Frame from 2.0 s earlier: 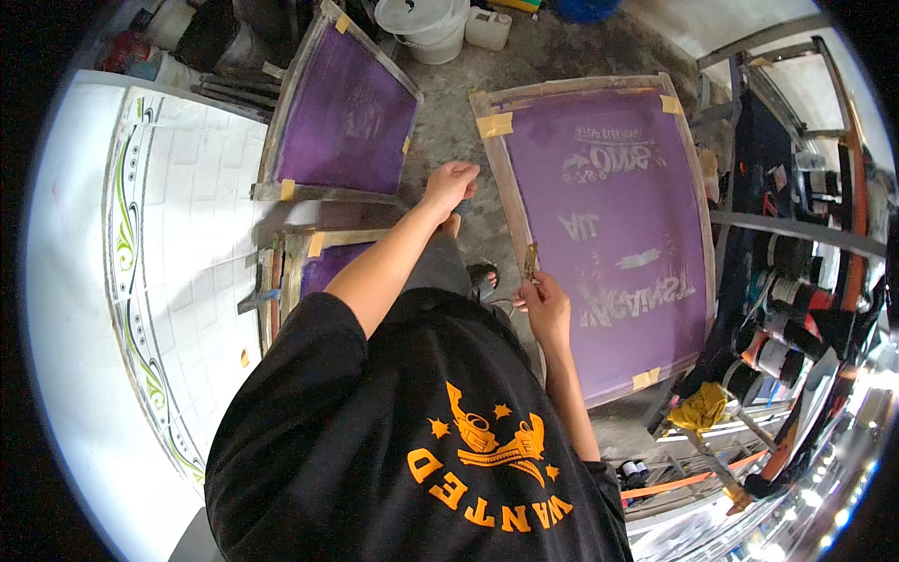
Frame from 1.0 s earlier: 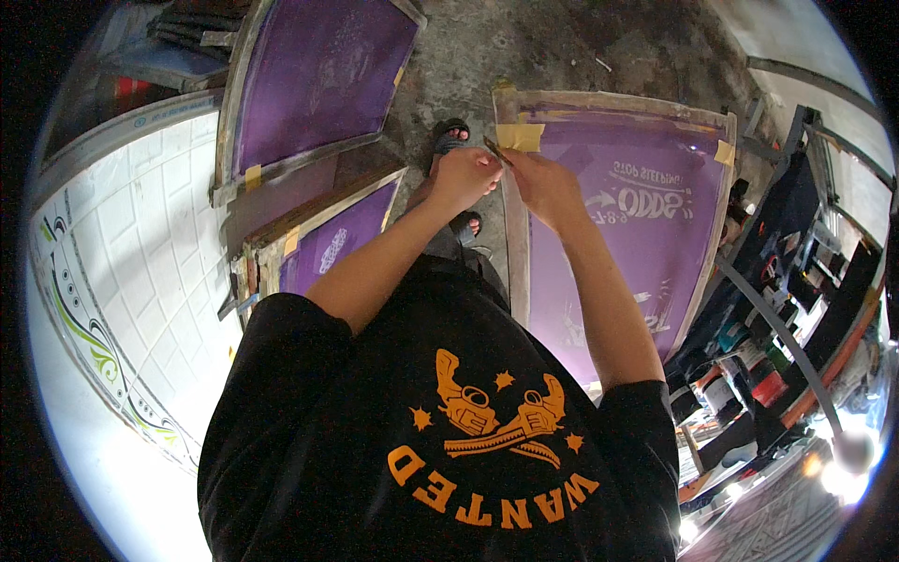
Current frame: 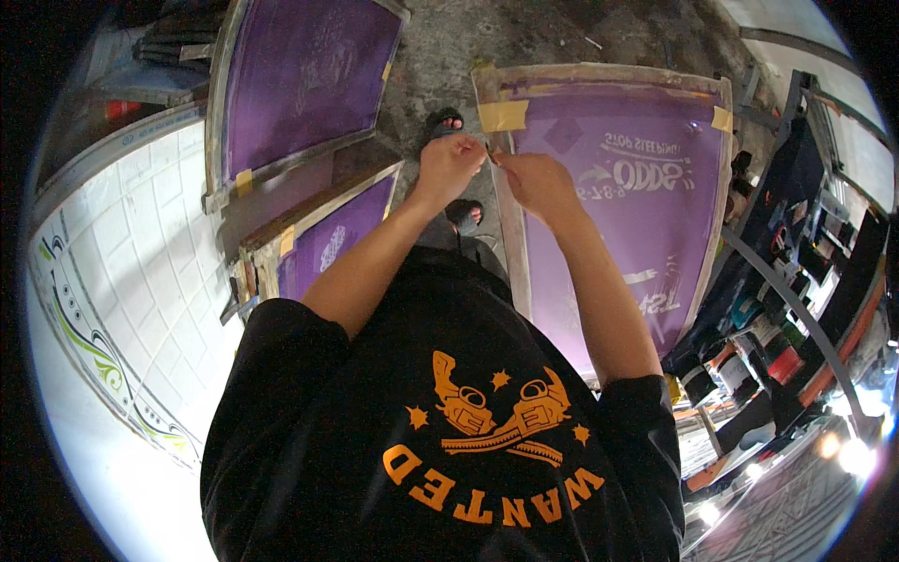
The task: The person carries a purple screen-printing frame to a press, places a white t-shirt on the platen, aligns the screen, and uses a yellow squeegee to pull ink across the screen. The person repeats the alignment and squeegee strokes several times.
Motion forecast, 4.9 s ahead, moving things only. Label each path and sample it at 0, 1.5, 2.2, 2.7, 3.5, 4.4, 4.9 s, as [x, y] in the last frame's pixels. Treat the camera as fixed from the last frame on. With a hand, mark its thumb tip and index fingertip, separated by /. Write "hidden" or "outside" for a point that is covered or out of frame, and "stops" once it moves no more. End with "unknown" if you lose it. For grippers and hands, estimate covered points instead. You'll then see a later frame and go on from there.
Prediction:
purple screen frame with "Against All Odds" lettering: [615, 222] [615, 222] [615, 222] [615, 222] [615, 222] [601, 225] [602, 254]
small rusty blade: [493, 155] [550, 336] [570, 379] [589, 411] hidden hidden hidden
left hand: [481, 150]/[478, 154] [418, 201]/[414, 185] [399, 183]/[394, 182] [440, 205]/[437, 203] [380, 282]/[373, 273] [488, 134]/[474, 140] [488, 148]/[492, 133]
right hand: [511, 170]/[499, 160] [542, 357]/[537, 348] [557, 386]/[558, 376] [581, 412]/[582, 405] [623, 396]/[624, 395] [546, 364]/[527, 360] [556, 383]/[534, 382]

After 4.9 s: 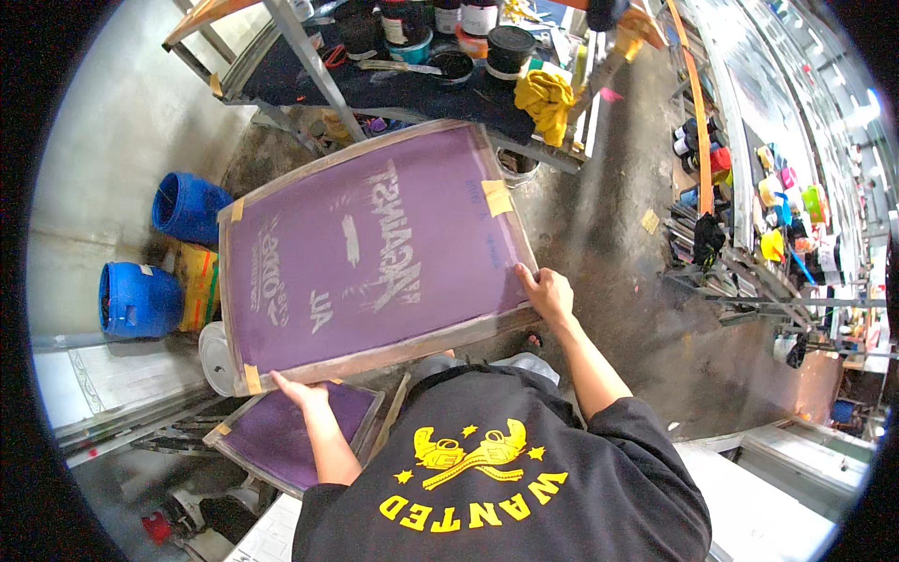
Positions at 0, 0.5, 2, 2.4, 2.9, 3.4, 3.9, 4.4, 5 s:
purple screen frame with "Against All Odds" lettering: [368, 253] [376, 333] [482, 297] [536, 284] [564, 264] [573, 224] [560, 161] [569, 131] [593, 73]
left hand: [268, 374]/[284, 360] [257, 491]/[231, 442] [325, 271]/[333, 276] [340, 280]/[351, 289] [399, 299]/[409, 311] [516, 303]/[497, 297] [596, 199]/[569, 197] [610, 135]/[592, 133] [619, 61]/[607, 64]
right hand: [518, 268]/[537, 287] [574, 330]/[585, 346] [651, 316]/[631, 302] [718, 333]/[708, 309] [692, 289]/[743, 277] [687, 208]/[743, 179] [626, 343]/[608, 353] [690, 136]/[677, 138] [686, 102]/[680, 109]

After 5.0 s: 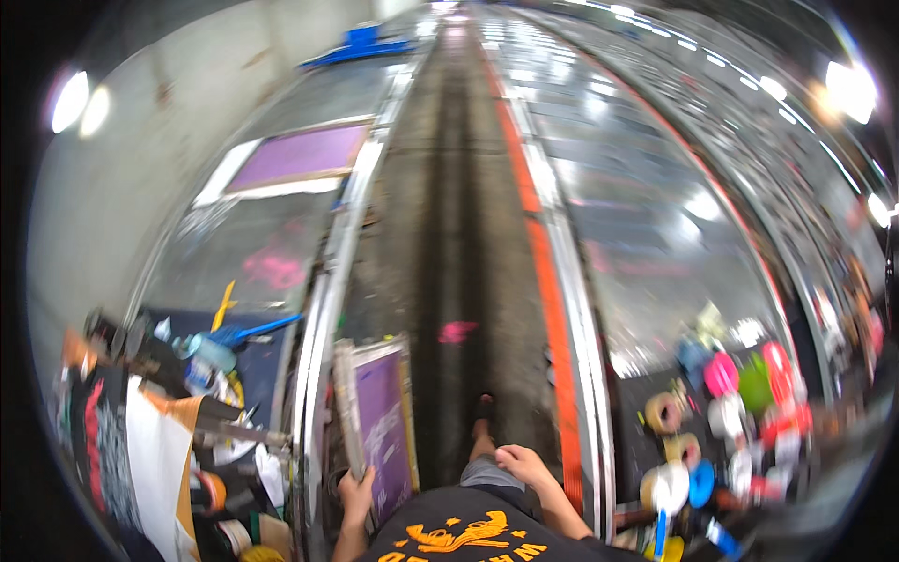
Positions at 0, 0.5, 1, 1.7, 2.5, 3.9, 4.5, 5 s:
purple screen frame with "Against All Odds" lettering: [379, 429] [383, 306] [388, 237] [407, 207] [420, 210] [420, 157] [424, 142] [417, 120]
plain purple screen frame: [298, 156] [298, 156] [298, 156] [298, 156] [301, 147] [354, 67] [361, 71] [363, 69]
left hand: [372, 469]/[364, 469] [392, 354]/[378, 354] [399, 271]/[389, 276] [421, 211]/[408, 219] [435, 208]/[424, 217] [440, 151]/[430, 157] [441, 140]/[431, 147] [429, 118]/[419, 124]
right hand: [497, 450]/[496, 451] [471, 244]/[469, 251] [428, 163]/[428, 168] [378, 136]/[378, 141] [362, 113]/[366, 117] [398, 66]/[393, 68] [395, 74]/[391, 78] [395, 76]/[394, 80]

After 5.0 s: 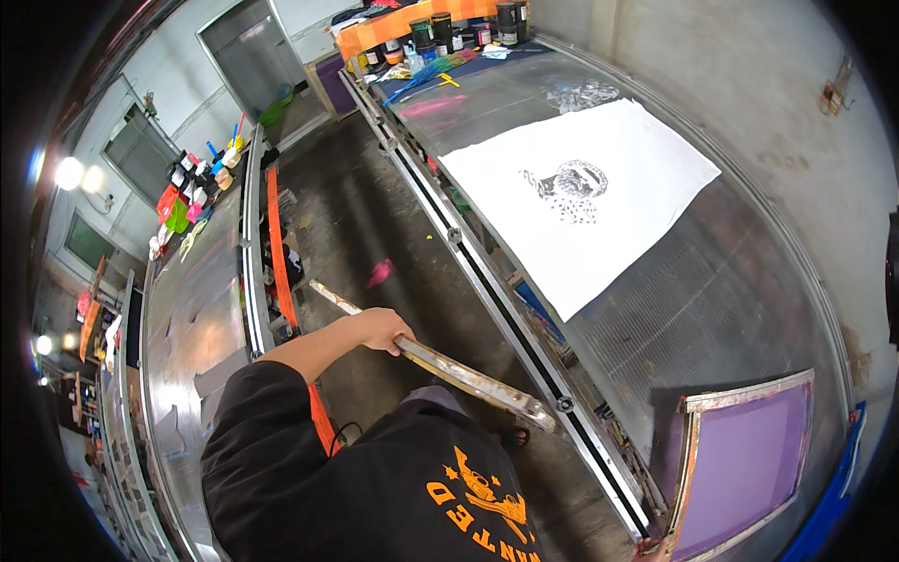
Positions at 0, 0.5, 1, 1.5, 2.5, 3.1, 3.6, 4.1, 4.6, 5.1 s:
purple screen frame with "Against All Odds" lettering: [435, 365] [430, 327] [449, 215] [560, 146] [551, 233] [554, 231] [567, 231] [559, 211] stops
plain purple screen frame: [740, 466] [715, 474] stops
left hand: [396, 355]/[414, 342] [371, 287]/[388, 268] [298, 89]/[325, 91] outside [480, 168]/[475, 168] [475, 177]/[476, 167] [419, 123]/[419, 123] [383, 94]/[383, 99] [393, 102]/[392, 101] [395, 93]/[394, 94]
right hand: [669, 541]/[670, 538] [538, 524]/[531, 520] [495, 399]/[490, 395] [540, 350]/[558, 352] [557, 299]/[557, 319] [554, 314]/[569, 333] [561, 313]/[570, 327] [474, 214]/[479, 223] [461, 210]/[465, 219] [451, 204]/[454, 212]

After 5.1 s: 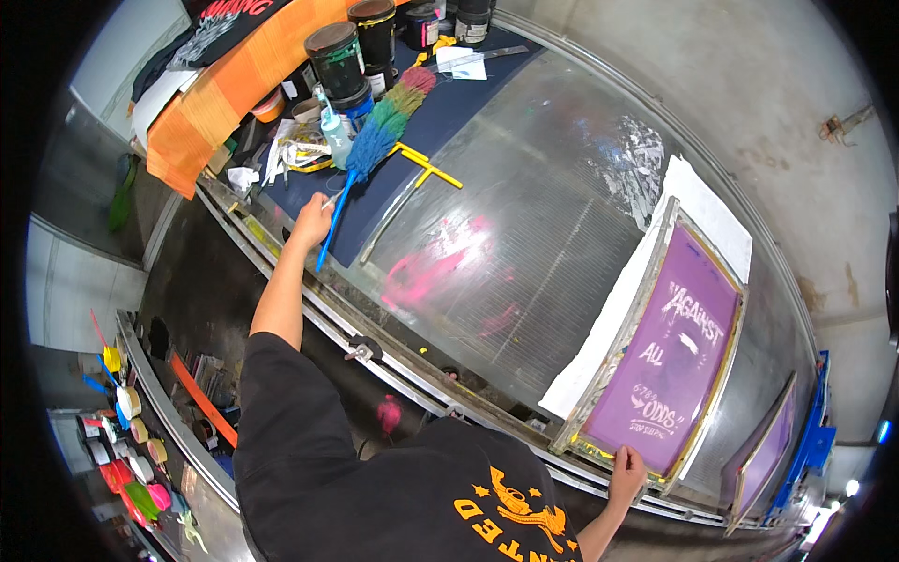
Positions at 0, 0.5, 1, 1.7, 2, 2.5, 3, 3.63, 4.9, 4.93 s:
T-wrench with yellow handle: [368, 174] [347, 165] [439, 251] [692, 511] [679, 513] [690, 518] [691, 502] [686, 508] stops
left hand: [334, 204]/[329, 203] [317, 194]/[332, 204] [361, 327]/[387, 336] [615, 485]/[628, 468] [613, 493]/[617, 477] [629, 481]/[627, 469] [733, 526]/[732, 510] [687, 557]/[721, 519] [661, 458]/[658, 451] [670, 454]/[666, 447]
right hand: [624, 451]/[622, 451] [592, 401]/[593, 396] [533, 405]/[520, 381] [739, 531]/[728, 534] [724, 518]/[715, 522] [712, 518]/[701, 523] [710, 508]/[703, 510] [714, 502]/[718, 504] [703, 503]/[697, 499] [699, 505]/[694, 500]

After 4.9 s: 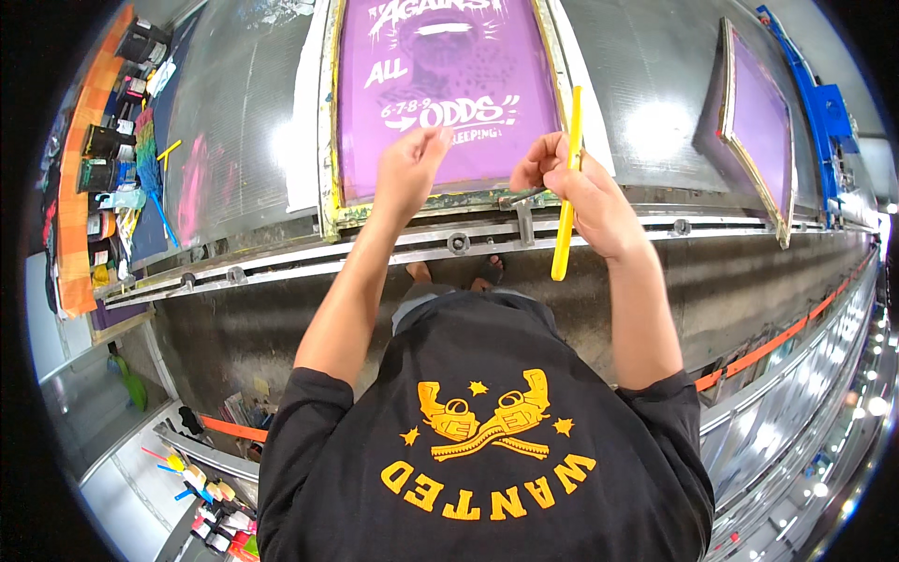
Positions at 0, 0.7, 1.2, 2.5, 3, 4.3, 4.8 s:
T-wrench with yellow handle: [545, 191] [594, 218] [519, 202] [702, 216] [705, 190] stops
left hand: [448, 136]/[452, 134] [628, 180]/[557, 159] [527, 252]/[479, 142] [505, 204]/[490, 202] [449, 206]/[439, 200] [329, 78]/[314, 79] [339, 84]/[314, 82]
right hand: [548, 169]/[531, 167] [586, 224]/[565, 214] [499, 129]/[507, 111] [704, 244]/[700, 232] [713, 222]/[705, 217] [596, 131]/[604, 123] [551, 76]/[583, 69]

